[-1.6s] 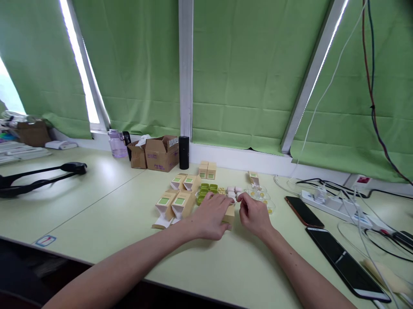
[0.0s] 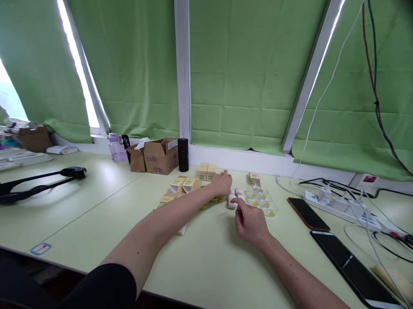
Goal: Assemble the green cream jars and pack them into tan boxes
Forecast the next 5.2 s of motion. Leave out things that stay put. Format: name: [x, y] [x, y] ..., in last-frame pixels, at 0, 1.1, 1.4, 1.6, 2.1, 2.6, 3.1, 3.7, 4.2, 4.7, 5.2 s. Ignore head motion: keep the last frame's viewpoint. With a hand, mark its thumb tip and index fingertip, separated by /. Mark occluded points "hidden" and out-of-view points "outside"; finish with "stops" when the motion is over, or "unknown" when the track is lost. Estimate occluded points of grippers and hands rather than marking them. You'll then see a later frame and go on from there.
green jar shell: [201, 204] [201, 204] [201, 204] [201, 204] [201, 204] [201, 204] [202, 203] [218, 206] [225, 205] stops
right hand: [239, 215]/[231, 205] [237, 218]/[228, 206] [237, 219]/[227, 207] [236, 218]/[227, 207] [233, 217]/[228, 217] [229, 217]/[224, 209] [228, 216]/[225, 214] [227, 216]/[225, 201] [231, 212]/[230, 197] stops

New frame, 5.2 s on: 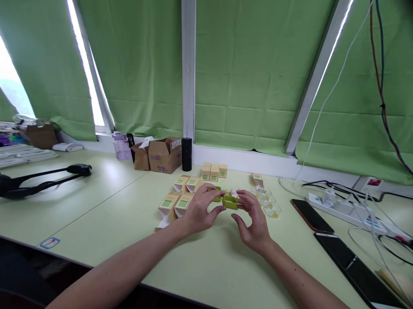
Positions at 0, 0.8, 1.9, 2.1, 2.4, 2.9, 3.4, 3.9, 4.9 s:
green jar shell: [230, 202] [229, 205] [220, 195] [220, 193] [218, 192] [219, 191] [221, 195] [225, 201] [227, 204]
small yellow looped plastic piece: hidden hidden hidden hidden hidden hidden [229, 210] [237, 203] [231, 206]
left hand: [224, 206]/[226, 194] [221, 200]/[222, 206] [220, 202]/[222, 189] [218, 201]/[218, 187] [219, 201]/[217, 186] [220, 201]/[217, 186] [221, 204]/[219, 189] [224, 210]/[224, 193] [226, 214]/[227, 197]
right hand: [236, 213]/[237, 197] [234, 212]/[231, 198] [236, 209]/[230, 202] [234, 214]/[226, 209] [231, 214]/[224, 208] [230, 213]/[225, 214] [234, 210]/[229, 209] [240, 198]/[238, 206] [235, 208]/[232, 206]

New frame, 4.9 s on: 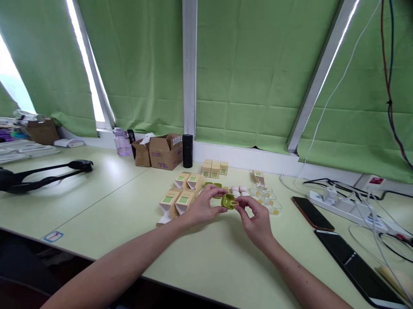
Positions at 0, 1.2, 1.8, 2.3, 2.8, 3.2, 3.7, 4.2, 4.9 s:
left hand: [227, 210]/[228, 194] [230, 216]/[232, 199] [229, 215]/[233, 199] [228, 212]/[230, 195] [225, 202]/[226, 202] [225, 202]/[224, 208] stops
right hand: [236, 204]/[234, 202] [236, 205]/[233, 207] [235, 207]/[231, 207] [235, 211]/[229, 194] [236, 208]/[238, 190] [235, 209]/[235, 193] stops

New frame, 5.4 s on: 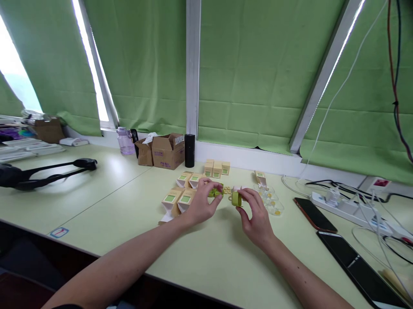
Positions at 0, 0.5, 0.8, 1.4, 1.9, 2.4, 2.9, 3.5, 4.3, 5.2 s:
green jar shell: [236, 198] [232, 201] [232, 201] [232, 201] [232, 201] [237, 198] [233, 203] [227, 191] [223, 188] [225, 180]
small yellow looped plastic piece: [230, 197] hidden hidden hidden hidden [232, 203] [230, 202] [219, 190] [215, 190] [218, 181]
white inner jar cup: hidden hidden hidden hidden hidden hidden hidden [237, 201] hidden [242, 191]
left hand: [222, 196]/[223, 191] [230, 208]/[234, 193] [230, 208]/[234, 194] [231, 208]/[234, 193] [231, 208]/[233, 192] [228, 210]/[234, 191] [233, 211]/[235, 196] [230, 200]/[227, 185] [227, 198]/[221, 182] [229, 189]/[225, 172]
right hand: [241, 206]/[237, 191] [239, 209]/[231, 200] [239, 209]/[229, 200] [238, 209]/[229, 201] [238, 209]/[229, 202] [243, 197]/[241, 204] [246, 197]/[240, 208] [243, 204]/[238, 194] unknown

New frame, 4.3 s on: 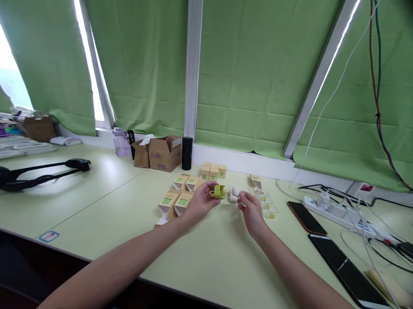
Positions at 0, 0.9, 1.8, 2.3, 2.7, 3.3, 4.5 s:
green jar shell: [219, 191] [222, 184] [222, 193] [223, 198] stops
small yellow looped plastic piece: [212, 193] [215, 184] [213, 197] [215, 199] [216, 200] [218, 200] hidden
white inner jar cup: hidden [238, 195] [231, 196] [231, 200] [231, 201] [231, 201] [227, 202]
left hand: [223, 202]/[217, 186] [225, 193]/[222, 176] [225, 203]/[224, 187] [226, 206]/[228, 191] [225, 207]/[227, 193] [228, 209]/[228, 194] [230, 202]/[232, 192]

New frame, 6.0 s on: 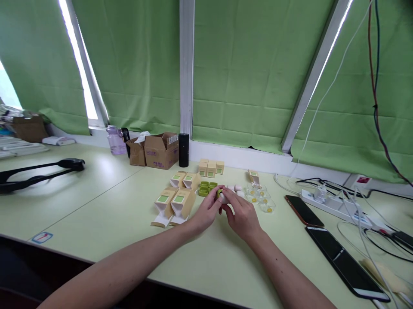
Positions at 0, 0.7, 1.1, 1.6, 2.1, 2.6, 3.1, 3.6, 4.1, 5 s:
green jar shell: [219, 194] [218, 198] [217, 198] [222, 195] [226, 191] [223, 194] [220, 190] [216, 185] [210, 182] [212, 183]
white inner jar cup: [223, 197] [221, 199] [220, 198] [220, 195] [228, 185] [226, 187] [223, 188] [221, 189] [216, 183] [217, 186]
clear jar cover with yellow dot: [270, 206] [270, 206] [270, 206] [270, 206] [270, 206] [270, 206] [270, 206] [270, 207] [233, 193] [225, 201]
left hand: [226, 196]/[227, 186] [228, 199]/[229, 189] [228, 197]/[228, 188] [221, 190]/[226, 188] [216, 196]/[223, 183] [218, 198]/[226, 187] [221, 196]/[220, 186] [221, 189]/[220, 190] [215, 184]/[215, 186] [216, 187]/[215, 188]
right hand: [228, 203]/[220, 189] [227, 202]/[219, 191] [226, 204]/[220, 189] [225, 202]/[224, 190] [230, 192]/[233, 186] [231, 191]/[227, 190] [236, 194]/[231, 192] [272, 212]/[268, 212] [236, 197]/[236, 189] [224, 208]/[228, 190]

